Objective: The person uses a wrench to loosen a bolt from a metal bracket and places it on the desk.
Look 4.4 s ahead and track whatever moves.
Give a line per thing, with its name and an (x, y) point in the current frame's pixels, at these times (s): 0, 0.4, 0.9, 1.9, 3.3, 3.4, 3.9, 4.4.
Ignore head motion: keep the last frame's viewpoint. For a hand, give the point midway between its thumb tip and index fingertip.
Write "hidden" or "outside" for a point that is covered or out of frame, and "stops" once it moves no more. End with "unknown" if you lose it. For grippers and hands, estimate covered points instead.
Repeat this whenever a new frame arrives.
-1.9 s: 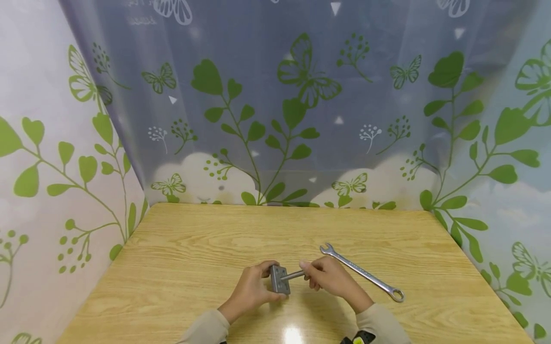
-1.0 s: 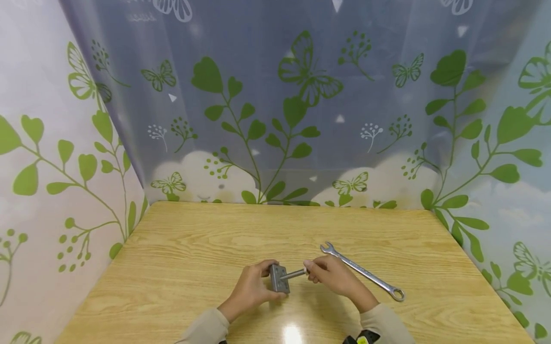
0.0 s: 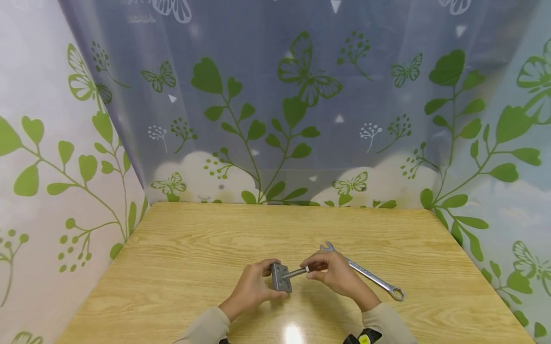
gray metal bracket block: (281, 278) (279, 278) (279, 278) (279, 278) (277, 277) (277, 277) (269, 278) (267, 277)
silver hex bolt: (296, 273) (295, 274) (294, 273) (295, 273) (295, 272) (295, 272) (308, 269) (312, 265)
left hand: (284, 273) (282, 273) (282, 272) (282, 272) (280, 271) (280, 271) (273, 271) (268, 271)
right hand: (302, 266) (305, 263) (301, 266) (300, 266) (301, 266) (301, 265) (313, 260) (317, 262)

